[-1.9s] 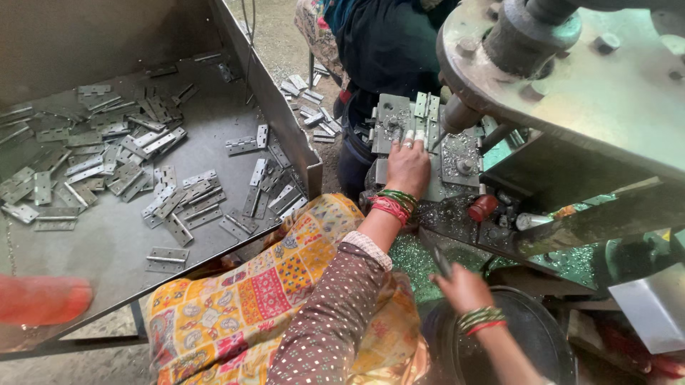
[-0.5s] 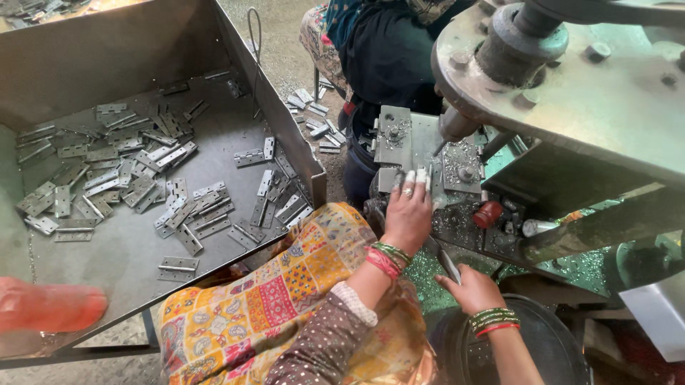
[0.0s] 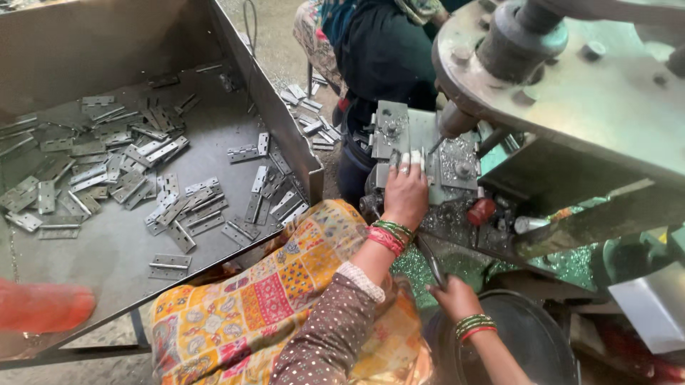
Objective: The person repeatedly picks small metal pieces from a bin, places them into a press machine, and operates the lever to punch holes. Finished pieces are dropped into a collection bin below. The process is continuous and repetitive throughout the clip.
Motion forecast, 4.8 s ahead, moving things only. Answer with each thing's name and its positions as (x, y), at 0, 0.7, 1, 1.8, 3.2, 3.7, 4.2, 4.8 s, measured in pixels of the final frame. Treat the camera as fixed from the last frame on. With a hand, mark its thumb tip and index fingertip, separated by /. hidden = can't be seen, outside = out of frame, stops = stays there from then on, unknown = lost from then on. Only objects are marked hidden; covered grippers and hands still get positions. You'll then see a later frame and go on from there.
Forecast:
metal press lever: (431, 262) (440, 250) (426, 260) (435, 261) (431, 241) (434, 245) (434, 255) (441, 253)
small stack of metal hinges: (416, 160) (414, 157) (416, 151) (415, 138) hidden hidden hidden hidden
small stack of metal hinges: hidden hidden hidden hidden (253, 178) (261, 173) (248, 180) (400, 176)
left hand: (421, 182)/(419, 167) (420, 179)/(416, 170) (424, 177)/(419, 170) (418, 170)/(417, 160) (260, 185)/(256, 178) (258, 178)/(260, 175) (255, 186)/(249, 187) (429, 200)/(423, 176)
right hand: (428, 284)/(442, 285) (434, 272)/(453, 275) (421, 285)/(434, 285) (432, 282)/(449, 286) (434, 272)/(452, 281) (438, 275)/(453, 279) (434, 280)/(453, 286) (435, 275)/(458, 282)

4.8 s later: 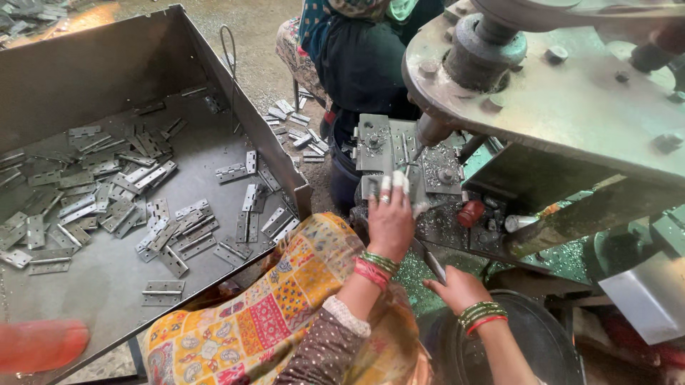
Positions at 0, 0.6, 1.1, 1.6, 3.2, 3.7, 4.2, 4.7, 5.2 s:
metal press lever: (429, 259) (429, 255) (428, 261) (427, 265) hidden (421, 236) (410, 258) (409, 271) (416, 268)
small stack of metal hinges: (381, 187) (400, 143) (402, 143) (399, 154) hidden hidden (388, 176) (389, 161) (392, 157)
left hand: (410, 209)/(404, 186) (406, 194)/(402, 182) (404, 186)/(401, 178) (399, 184)/(398, 178) unknown

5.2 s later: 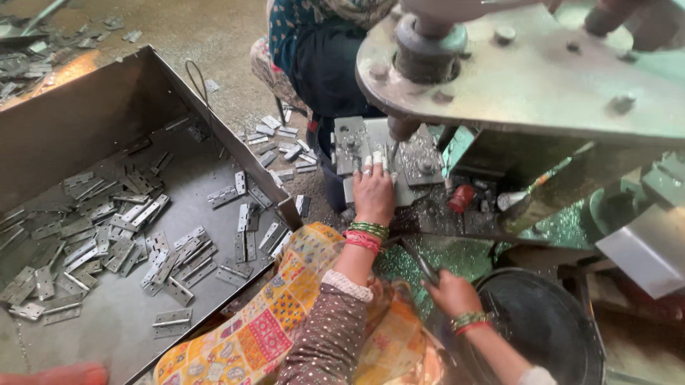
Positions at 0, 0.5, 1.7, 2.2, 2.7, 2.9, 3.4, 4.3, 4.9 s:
metal press lever: (422, 262) (423, 263) (420, 247) (420, 247) (420, 246) (423, 244) (425, 251) stops
small stack of metal hinges: hidden hidden (266, 232) (268, 206) (280, 199) (301, 192) (372, 181) (371, 147) (370, 143)
left hand: (388, 181)/(384, 175) (388, 182)/(385, 174) (262, 238)/(262, 231) (263, 218)/(252, 201) (276, 209)/(262, 198) (296, 205)/(279, 191) (372, 199)/(369, 188) (388, 188)/(382, 179) (386, 186)/(383, 177)
right hand: (421, 282)/(438, 287) (423, 282)/(437, 282) (426, 273)/(447, 278) (425, 272)/(447, 279) (424, 269)/(446, 273) (424, 268)/(446, 271) (423, 270)/(445, 274) (423, 262)/(448, 267) (427, 270)/(449, 271)

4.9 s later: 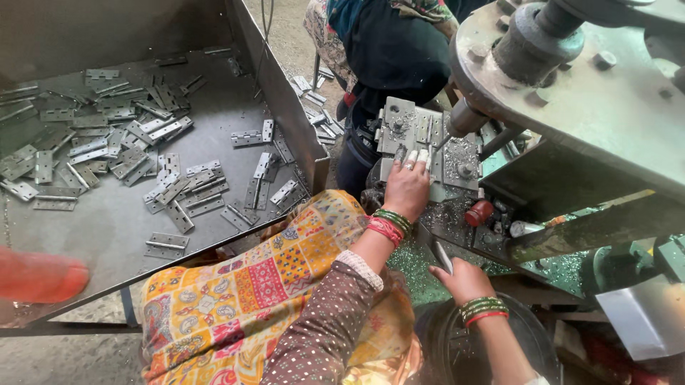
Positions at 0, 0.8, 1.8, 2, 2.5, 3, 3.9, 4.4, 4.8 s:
metal press lever: (439, 251) (429, 260) (421, 264) (438, 246) (433, 262) (429, 268) (437, 258) stops
small stack of metal hinges: (423, 133) (422, 132) (420, 131) (424, 125) (427, 131) (421, 131) (428, 125) (418, 167) (445, 196)
left hand: (424, 179)/(423, 170) (424, 179)/(423, 168) (428, 177)/(420, 173) (427, 167)/(425, 162) (430, 189)/(423, 178) (425, 181)/(421, 174) (424, 171)/(421, 165) (425, 194)/(419, 187) (441, 200)/(443, 189)
right hand: (431, 272)/(451, 279) (421, 281)/(439, 289) (416, 283)/(428, 287) (432, 269)/(449, 278) (428, 278)/(447, 287) (425, 286)/(444, 294) (431, 282)/(449, 288) (430, 271)/(447, 277) (426, 273)/(446, 274)

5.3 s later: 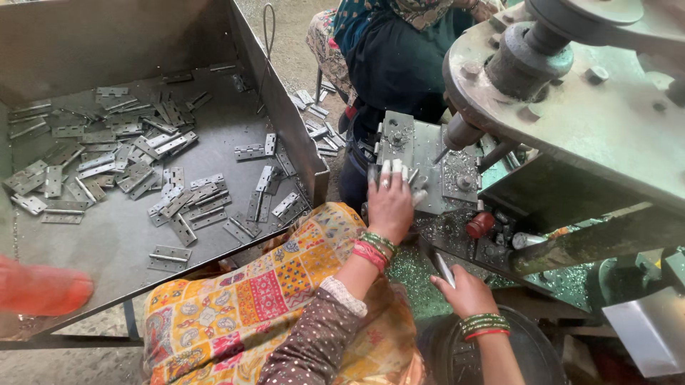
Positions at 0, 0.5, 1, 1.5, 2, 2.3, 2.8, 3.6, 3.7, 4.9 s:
metal press lever: (439, 262) (438, 265) (443, 264) (437, 264) (435, 263) (437, 250) (442, 248) (442, 250) (442, 250) (446, 245)
small stack of metal hinges: (412, 180) (421, 169) (424, 157) (421, 150) hidden hidden hidden hidden hidden hidden
small stack of metal hinges: hidden hidden hidden hidden hidden (246, 203) (249, 200) (260, 190) (267, 193) (248, 207)
left hand: (418, 194)/(405, 175) (428, 191)/(422, 173) (429, 182)/(424, 174) (425, 183)/(421, 174) (396, 201)/(399, 191) (266, 189)/(253, 177) (258, 198)/(252, 190) (268, 187)/(268, 185) (271, 192)/(271, 189) (264, 212)/(257, 201)
right hand: (433, 280)/(452, 284) (434, 284)/(452, 287) (436, 289)/(454, 293) (433, 288)/(450, 292) (431, 286)/(449, 293) (438, 279)/(455, 287) (443, 277)/(459, 286) (442, 277)/(457, 287) (441, 277)/(456, 286) (448, 274)/(462, 281)

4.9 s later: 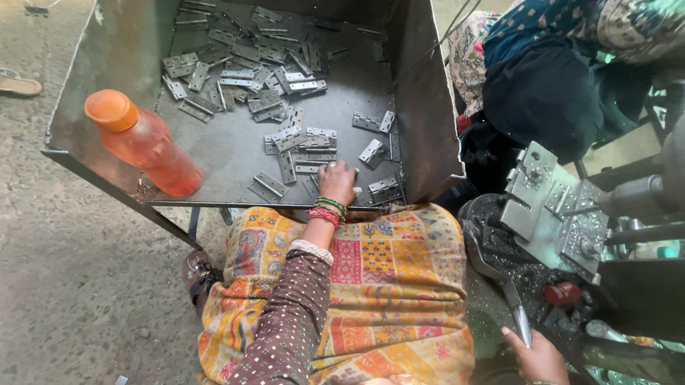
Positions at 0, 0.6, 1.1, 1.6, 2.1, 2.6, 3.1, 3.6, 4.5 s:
metal press lever: (514, 303) (507, 304) (503, 310) (509, 317) (509, 317) (500, 320) (494, 321) (486, 317) (516, 318)
small stack of metal hinges: (345, 176) (364, 165) (528, 211) (524, 234) (555, 200) (561, 196) (565, 191) (565, 186) (568, 275)
left hand: (354, 187)/(353, 175) (362, 169)/(367, 156) (518, 217)/(519, 190) (524, 268)/(522, 242) (537, 245)/(538, 230) (541, 237)/(538, 227) (535, 234)/(533, 224) (538, 225)/(534, 220) (553, 276)/(556, 268)
right hand: (504, 331)/(514, 345) (496, 328)/(510, 342) (492, 327)/(505, 343) (497, 330)/(511, 350) (497, 335)/(512, 353) (486, 341)/(500, 354) (482, 340)/(496, 353) (478, 340)/(489, 352) (507, 329)/(517, 344)

